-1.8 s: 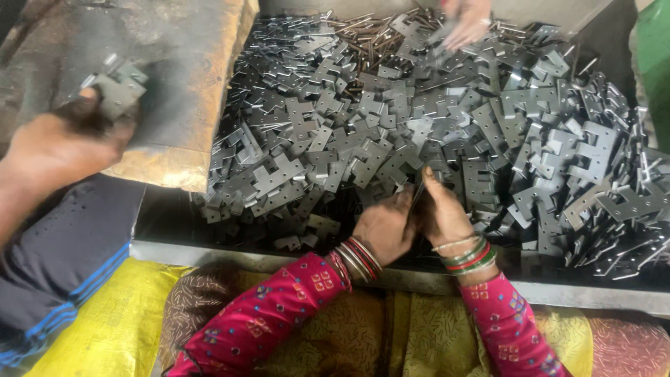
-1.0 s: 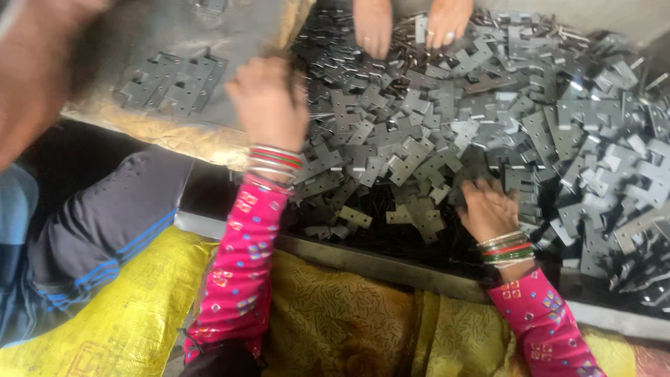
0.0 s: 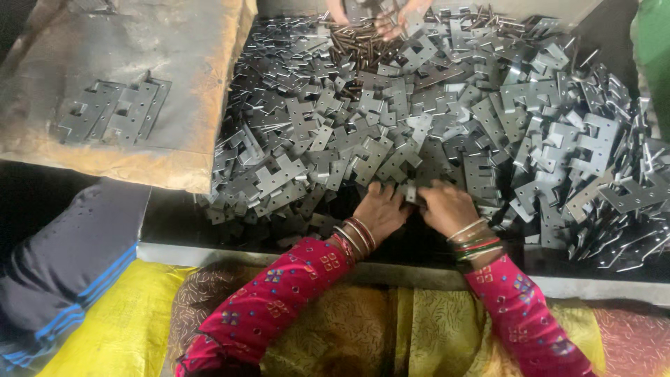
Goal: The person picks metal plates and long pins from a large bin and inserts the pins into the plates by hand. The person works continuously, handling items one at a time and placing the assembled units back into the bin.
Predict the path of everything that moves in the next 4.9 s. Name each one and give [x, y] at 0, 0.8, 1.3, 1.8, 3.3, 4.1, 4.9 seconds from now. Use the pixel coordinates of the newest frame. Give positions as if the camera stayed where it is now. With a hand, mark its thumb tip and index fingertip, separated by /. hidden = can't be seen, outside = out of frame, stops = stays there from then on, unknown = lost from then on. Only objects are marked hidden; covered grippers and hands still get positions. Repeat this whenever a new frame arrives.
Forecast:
notched steel hinge plate: [415, 193] [502, 186] [408, 186] [396, 185] [140, 113] [140, 113] hidden
notched steel hinge plate: hidden [406, 198] [402, 183] [386, 172] [125, 114] [125, 114] hidden
notched steel hinge plate: hidden hidden hidden hidden [486, 186] [434, 194] [425, 190]
notched steel hinge plate: hidden hidden hidden hidden [392, 192] [393, 186] [417, 186]
left hand: [398, 215]/[400, 209] [406, 217]/[407, 190] [389, 210]/[385, 177] [376, 182]/[376, 164] [391, 221]/[395, 212] [394, 184]/[389, 178] [404, 211]/[407, 179]
right hand: [430, 205]/[426, 192] [505, 167]/[495, 167] [409, 198]/[411, 178] [429, 201]/[426, 176] [480, 179]/[473, 175] [438, 217]/[438, 195] [417, 201]/[422, 178]

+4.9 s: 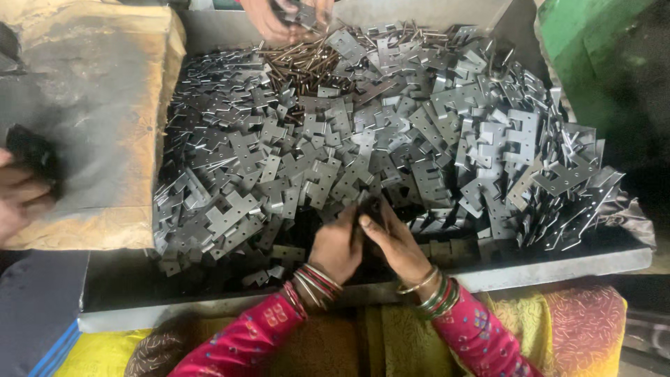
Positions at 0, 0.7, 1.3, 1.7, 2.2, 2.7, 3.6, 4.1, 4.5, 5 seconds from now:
notched steel hinge plate: [373, 209] [56, 159] [50, 182] stops
notched steel hinge plate: [364, 207] [54, 160] [36, 184] stops
notched steel hinge plate: hidden hidden [495, 203] [377, 243] [379, 240] [382, 237] [424, 226] [327, 187] [106, 125] [81, 130]
notched steel hinge plate: hidden hidden [317, 188] [337, 215] [320, 199] [297, 192] [318, 202] [323, 188] [104, 125] [76, 131]
left hand: [359, 232]/[356, 199] [67, 168]/[29, 146] [328, 221]/[329, 213] [322, 217]/[318, 208] [303, 181]/[302, 179] [296, 176]/[297, 182] [316, 185]/[320, 178] [317, 210]/[311, 184] [110, 160]/[91, 130] [87, 124]/[54, 105]
right hand: [368, 220]/[371, 196] [413, 232]/[418, 218] [522, 171]/[485, 174] [372, 262]/[371, 245] [388, 267]/[384, 258] [394, 252]/[384, 237] [425, 202]/[414, 196] [400, 233]/[404, 214] [430, 201]/[433, 198] [428, 205]/[422, 199]

